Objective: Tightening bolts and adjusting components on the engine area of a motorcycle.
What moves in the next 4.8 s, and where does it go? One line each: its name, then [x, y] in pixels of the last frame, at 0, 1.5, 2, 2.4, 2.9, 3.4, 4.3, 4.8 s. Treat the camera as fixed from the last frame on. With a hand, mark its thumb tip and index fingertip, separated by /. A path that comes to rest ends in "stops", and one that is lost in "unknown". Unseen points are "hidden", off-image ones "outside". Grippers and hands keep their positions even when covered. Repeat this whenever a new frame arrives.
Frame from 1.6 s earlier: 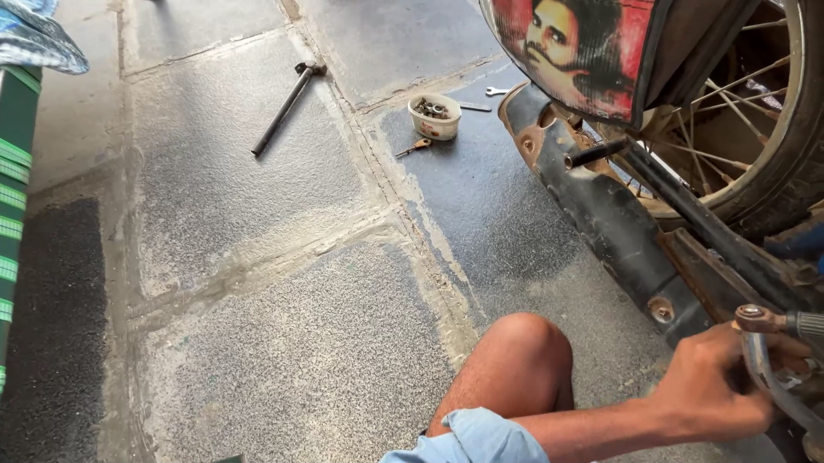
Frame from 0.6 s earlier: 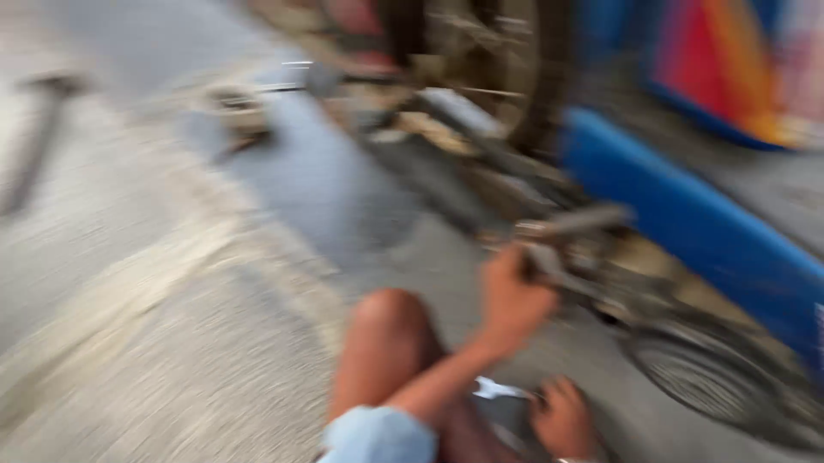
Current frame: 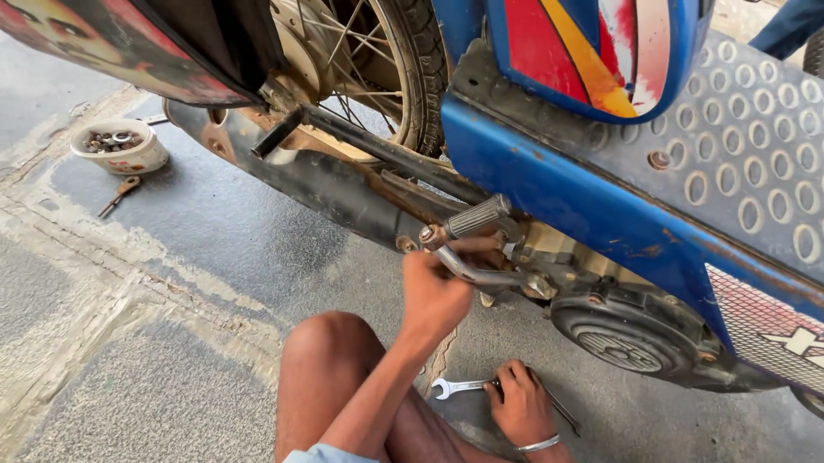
left hand: [479, 265]/[494, 243] [478, 262]/[492, 225] [480, 263]/[479, 245] [487, 264]/[488, 250] [476, 270]/[480, 239] [484, 270]/[492, 251] [490, 206]/[510, 223] [502, 214]/[514, 215]

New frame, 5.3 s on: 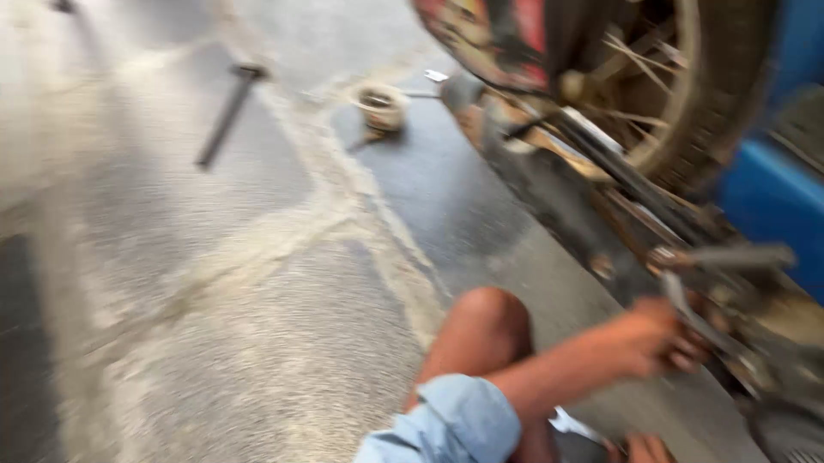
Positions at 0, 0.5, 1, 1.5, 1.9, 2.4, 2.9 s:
left hand: [708, 318]/[717, 331] [647, 300]/[669, 289] [674, 293]/[681, 282] [684, 298]/[687, 276] [677, 288]/[683, 284] [673, 282]/[680, 290] [670, 300]/[683, 290]

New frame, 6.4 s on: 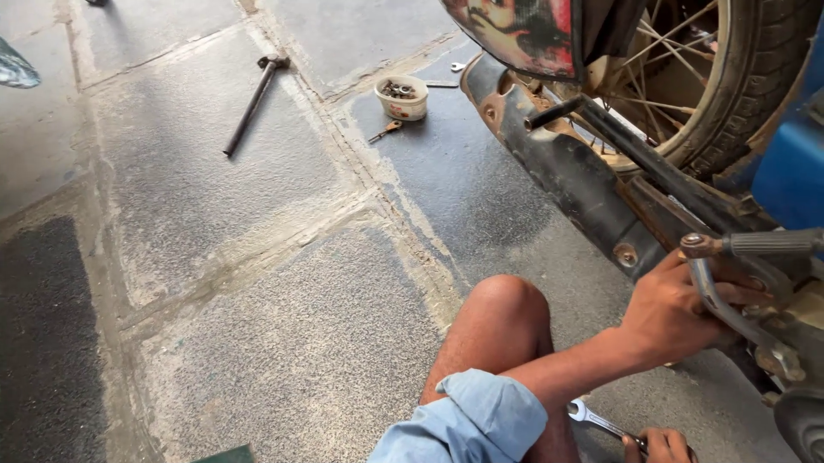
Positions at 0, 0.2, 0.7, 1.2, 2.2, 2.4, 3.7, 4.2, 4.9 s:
left hand: [737, 320]/[754, 305] [733, 320]/[743, 309] [744, 323]/[745, 313] [741, 299]/[768, 284] [729, 310]/[718, 250] [744, 269]/[709, 219] [728, 296]/[685, 225] [747, 301]/[696, 215] [738, 294]/[693, 223]

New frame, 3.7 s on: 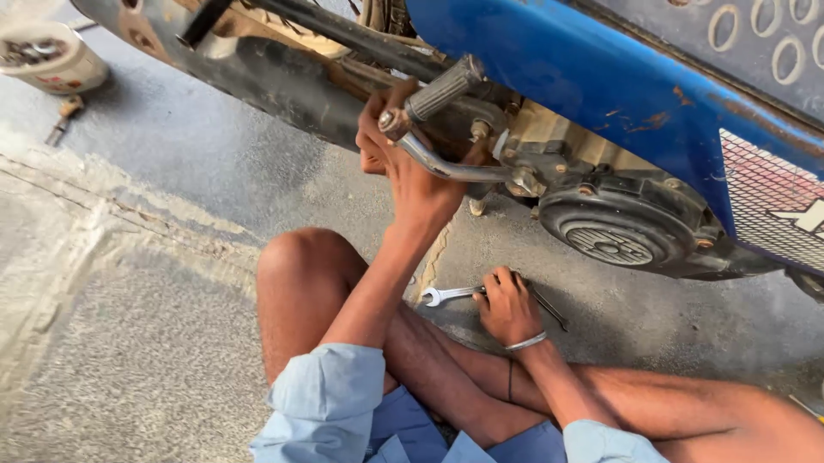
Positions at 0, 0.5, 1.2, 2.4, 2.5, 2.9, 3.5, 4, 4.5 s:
silver combination wrench: [458, 292] [458, 292] [458, 292] [528, 322] [571, 312] [546, 149] [500, 112] [474, 80] hidden
left hand: [479, 140]/[406, 89] [489, 140]/[405, 74] [482, 136]/[411, 83] [486, 145]/[466, 134] [487, 154]/[471, 134] [485, 161]/[472, 136] [448, 152]/[452, 108] [466, 140]/[456, 136] [465, 143]/[462, 128]
right hand: [475, 295]/[485, 284] [475, 295]/[485, 285] [477, 295]/[485, 284] [546, 321]/[548, 310] [606, 323]/[623, 300] [623, 123]/[616, 114] [534, 83]/[544, 80] [494, 52]/[487, 18] [464, 71]/[443, 36]

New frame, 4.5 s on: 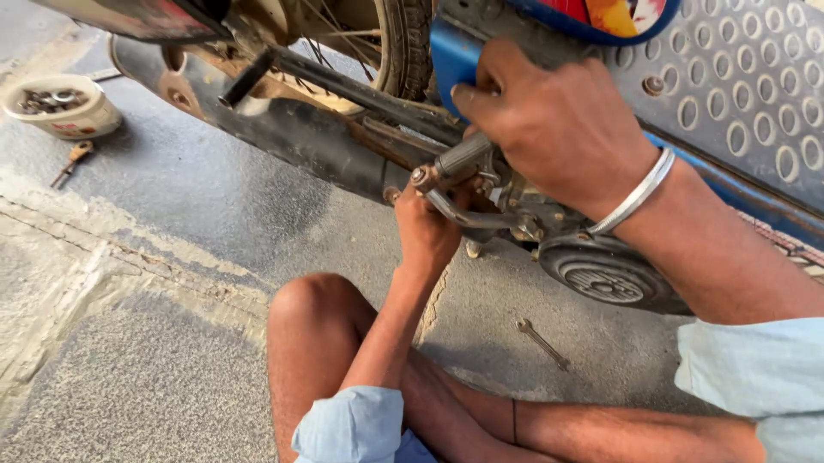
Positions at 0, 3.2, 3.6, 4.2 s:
silver combination wrench: hidden hidden [591, 240] [567, 204]
left hand: [470, 183]/[468, 170] [502, 178]/[487, 204] [486, 209]/[473, 208] [463, 202]/[466, 184]

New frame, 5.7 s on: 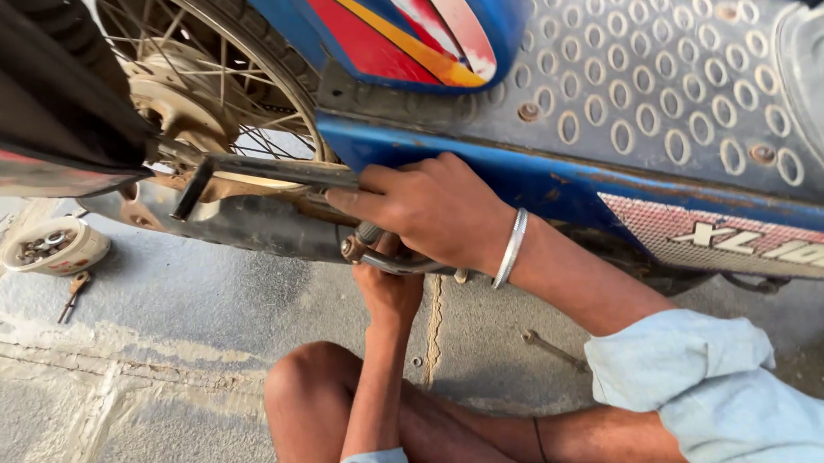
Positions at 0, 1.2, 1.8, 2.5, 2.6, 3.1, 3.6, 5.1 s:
silver combination wrench: hidden [338, 178] [334, 183] hidden hidden hidden [459, 207] [447, 200]
left hand: [414, 238]/[407, 223] [398, 224]/[393, 229] [392, 216]/[383, 209] [389, 222]/[376, 214] [390, 224]/[377, 216] [400, 232]/[375, 218] [417, 222]/[410, 213] [428, 223]/[418, 203]
right hand: [381, 232]/[334, 199] [363, 229]/[334, 182] [356, 219]/[328, 189] [394, 220]/[386, 204] [372, 225]/[374, 207] [391, 212]/[414, 205] [492, 219]/[495, 187] [461, 171]/[466, 158]

